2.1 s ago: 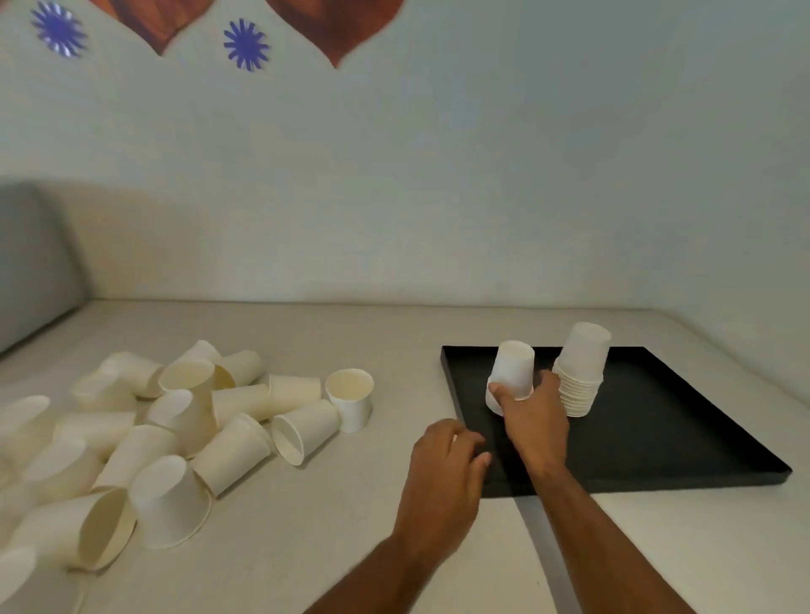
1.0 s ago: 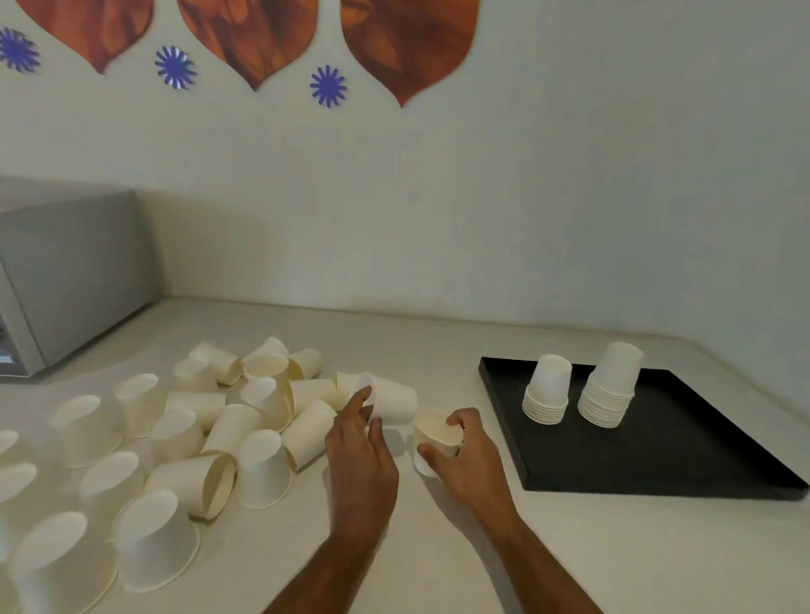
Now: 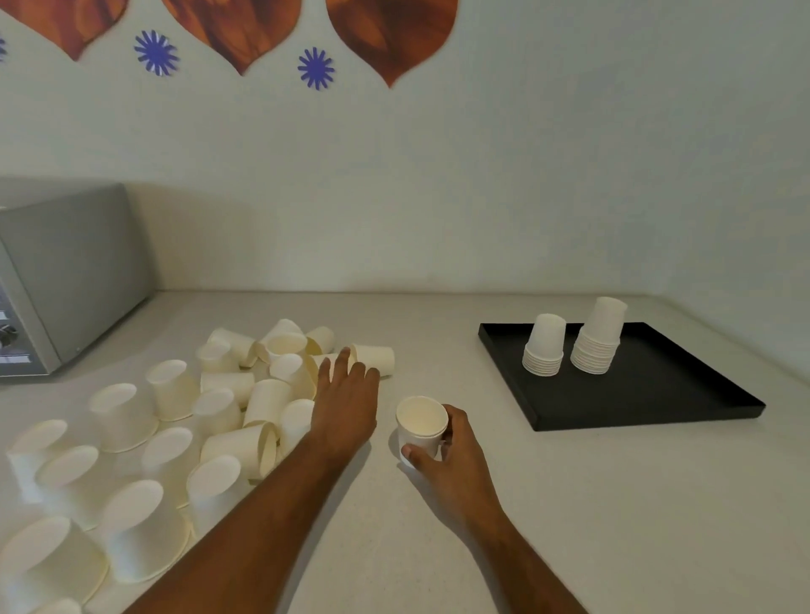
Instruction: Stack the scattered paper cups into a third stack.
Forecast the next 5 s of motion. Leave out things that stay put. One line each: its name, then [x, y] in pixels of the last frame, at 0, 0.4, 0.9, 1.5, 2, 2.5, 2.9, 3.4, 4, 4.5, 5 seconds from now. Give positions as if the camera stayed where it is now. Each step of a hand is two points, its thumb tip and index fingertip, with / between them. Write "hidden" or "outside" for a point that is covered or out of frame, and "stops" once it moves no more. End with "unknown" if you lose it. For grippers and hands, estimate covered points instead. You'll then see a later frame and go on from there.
white paper cup: [421, 430] [419, 435] [419, 457] [409, 461] [370, 473] [294, 524] [223, 574] [206, 578] [198, 584] [186, 605] [192, 580]
white paper cup: [364, 379] [384, 362] [413, 400] hidden hidden hidden hidden hidden hidden hidden hidden
white paper cup: [295, 424] [295, 424] [295, 424] [313, 413] [331, 401] [304, 463] [240, 519] hidden hidden hidden hidden
white paper cup: [218, 491] [218, 491] [218, 491] [218, 491] [218, 491] [218, 491] [218, 491] [225, 475] [229, 449] [178, 529] hidden
white paper cup: [240, 451] [240, 451] [240, 451] [240, 451] [240, 451] [240, 451] [240, 451] [240, 451] [240, 451] [231, 463] [222, 476]
left hand: [367, 397]/[372, 371] [377, 373]/[385, 359] [411, 420]/[417, 399] [316, 446]/[317, 397] [331, 406]/[295, 385] [291, 488]/[271, 442] [251, 562]/[205, 501] [254, 596]/[193, 533] [243, 597]/[184, 528] [243, 585]/[174, 522] [246, 588]/[170, 529]
right hand: [402, 447]/[430, 415] [401, 453]/[427, 416] [394, 463]/[411, 444] [375, 493]/[416, 446] [339, 503]/[376, 454] [256, 545]/[297, 483] [222, 608]/[222, 524] [224, 502]/[195, 445] [227, 457]/[239, 409] [189, 555]/[202, 502] [244, 477]/[235, 469]

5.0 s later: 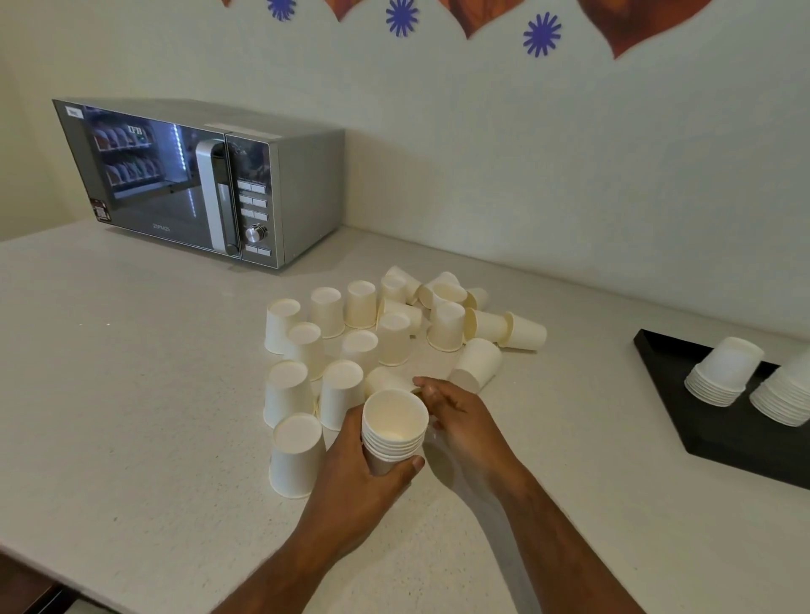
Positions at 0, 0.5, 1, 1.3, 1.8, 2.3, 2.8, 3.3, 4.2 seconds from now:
white paper cup: [394, 437] [391, 443] [395, 433] [397, 434] [395, 441] [388, 433] [238, 399] [184, 374] [208, 389]
white paper cup: [387, 381] [403, 381] hidden hidden hidden hidden hidden hidden hidden
white paper cup: [476, 363] [476, 363] [499, 392] [509, 403] [428, 366] [387, 403] hidden hidden hidden
white paper cup: [296, 453] [296, 453] [296, 453] [296, 453] [296, 453] [296, 453] [293, 431] [290, 407] [220, 366]
left hand: [429, 460]/[384, 397] [427, 459]/[391, 400] [428, 460]/[389, 400] [429, 460]/[390, 401] [429, 460]/[391, 400] [430, 458]/[382, 386] [291, 443]/[222, 361] [220, 393]/[172, 350] [232, 411]/[213, 364]
right hand: [427, 383]/[415, 376] [429, 373]/[426, 353] [503, 380]/[529, 363] [514, 389]/[538, 367] [458, 376]/[454, 359] [416, 402]/[397, 382] [279, 483]/[325, 418] [259, 433]/[295, 378] [193, 374]/[222, 326]

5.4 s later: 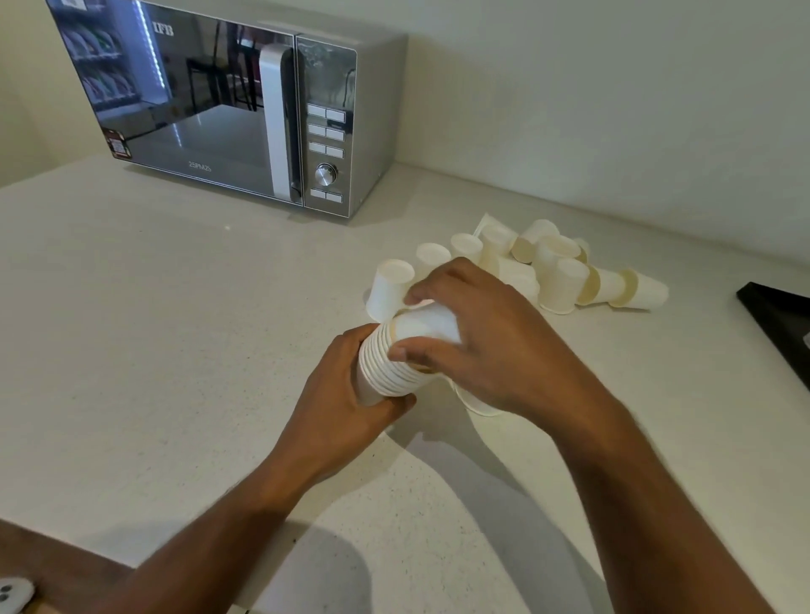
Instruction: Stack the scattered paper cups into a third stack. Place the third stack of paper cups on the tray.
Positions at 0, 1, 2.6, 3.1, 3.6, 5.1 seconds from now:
white paper cup: [386, 365] [441, 363] hidden [715, 337] outside outside
white paper cup: [475, 399] [533, 354] hidden hidden hidden hidden
left hand: [419, 380]/[395, 331] [447, 406]/[423, 331] unknown
right hand: [389, 345]/[403, 289] [507, 352]/[538, 311] [756, 312]/[769, 284] [680, 369]/[698, 338] outside outside

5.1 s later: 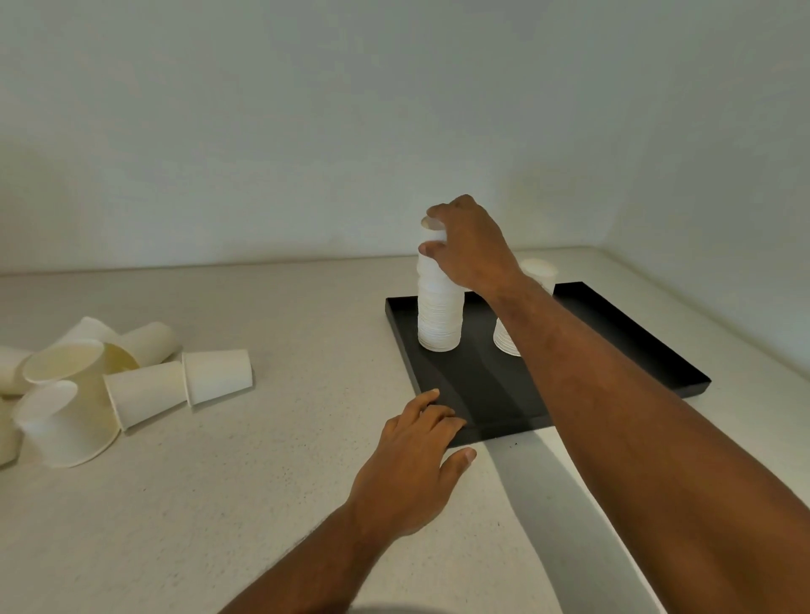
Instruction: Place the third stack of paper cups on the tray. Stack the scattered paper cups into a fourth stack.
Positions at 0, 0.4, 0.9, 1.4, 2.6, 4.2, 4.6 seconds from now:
white paper cup: [439, 263] [460, 282] stops
white paper cup: [218, 376] [218, 376] [218, 376] [218, 376] [151, 443] outside outside
white paper cup: [148, 392] [148, 392] [148, 392] [148, 392] [127, 426] hidden hidden
white paper cup: [66, 422] [66, 422] [66, 422] hidden [98, 457] [21, 476] hidden
left hand: [470, 445]/[462, 417] [471, 447]/[462, 418] [448, 429]/[440, 391] [142, 416]/[91, 367] [78, 456]/[76, 387] [40, 505]/outside outside
right hand: [424, 246]/[430, 216] [443, 269]/[459, 241] [445, 278]/[465, 234] [231, 401]/[235, 321] [119, 474]/[160, 407] [63, 519]/[1, 468] outside

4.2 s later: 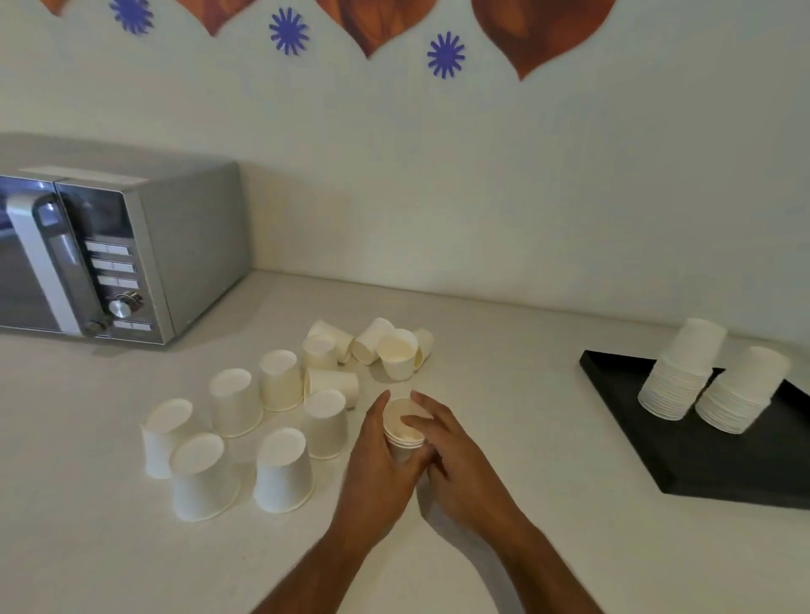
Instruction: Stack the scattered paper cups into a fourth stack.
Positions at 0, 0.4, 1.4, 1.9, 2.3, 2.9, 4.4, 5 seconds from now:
white paper cup: [405, 441] [391, 444] [355, 487] stops
white paper cup: [282, 468] [282, 468] [374, 406] [386, 420] hidden hidden hidden hidden
white paper cup: [325, 422] hidden hidden [331, 410] [309, 394] [398, 396] hidden hidden
white paper cup: [204, 475] [204, 475] [204, 475] [204, 475] [204, 475] [204, 475] [382, 417] hidden
white paper cup: [170, 434] [170, 434] [170, 434] [170, 434] [170, 434] [170, 434] [170, 434] [284, 406]
left hand: [434, 439]/[391, 387] [378, 438]/[359, 395] [362, 416]/[342, 386] [342, 423]/[323, 396] [325, 396]/[297, 358] [295, 418]/[268, 388] [236, 417]/[195, 382] [237, 401]/[200, 375]
right hand: [430, 453]/[405, 409] [369, 484]/[387, 449] [392, 428]/[392, 410] [376, 467]/[374, 435] [389, 427]/[388, 396] [400, 421]/[394, 387] [369, 468]/[365, 428] [405, 404]/[402, 385]

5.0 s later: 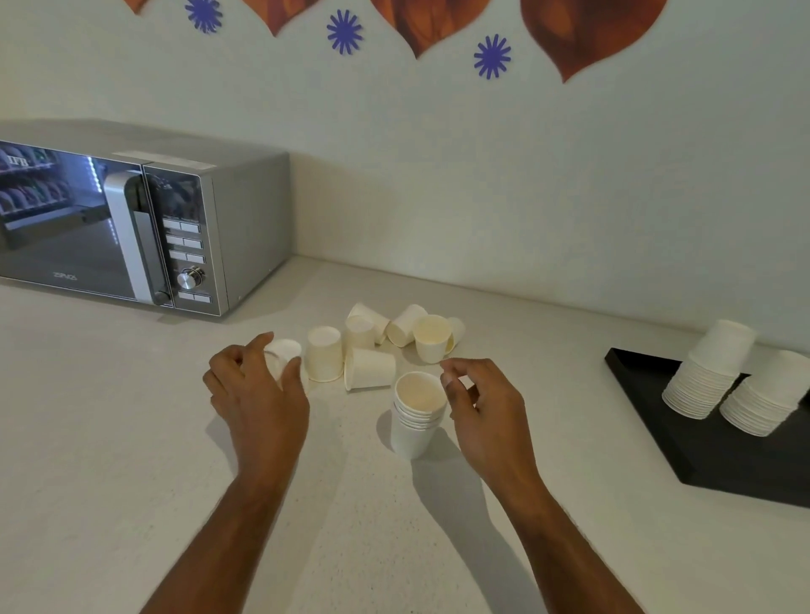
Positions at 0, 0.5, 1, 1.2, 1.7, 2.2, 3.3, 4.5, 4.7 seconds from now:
white paper cup: [415, 420] [415, 420] [415, 420] [418, 406] [419, 403] [435, 401] [480, 391] [702, 431] [755, 423]
white paper cup: [346, 372] [434, 355] [427, 377] hidden hidden hidden hidden hidden hidden
white paper cup: [283, 356] [283, 356] [299, 364] [304, 366] [313, 370] [436, 334] hidden hidden hidden
white paper cup: [370, 368] [370, 368] [370, 368] [370, 368] [370, 368] [370, 368] [436, 337] hidden hidden
left hand: [296, 364]/[267, 338] [423, 363]/[399, 345] [331, 357]/[302, 322] [322, 368]/[293, 328] [326, 367]/[290, 344] [427, 345]/[394, 300] [405, 348]/[404, 333] [644, 418]/[634, 387] [688, 416]/[666, 376]
right hand: [447, 375]/[444, 359] [447, 361]/[455, 340] [411, 393]/[433, 347] [389, 416]/[438, 348] [390, 432]/[431, 383] [398, 420]/[424, 390] [445, 421]/[482, 382] [673, 444]/[647, 440] [762, 447]/[721, 441]

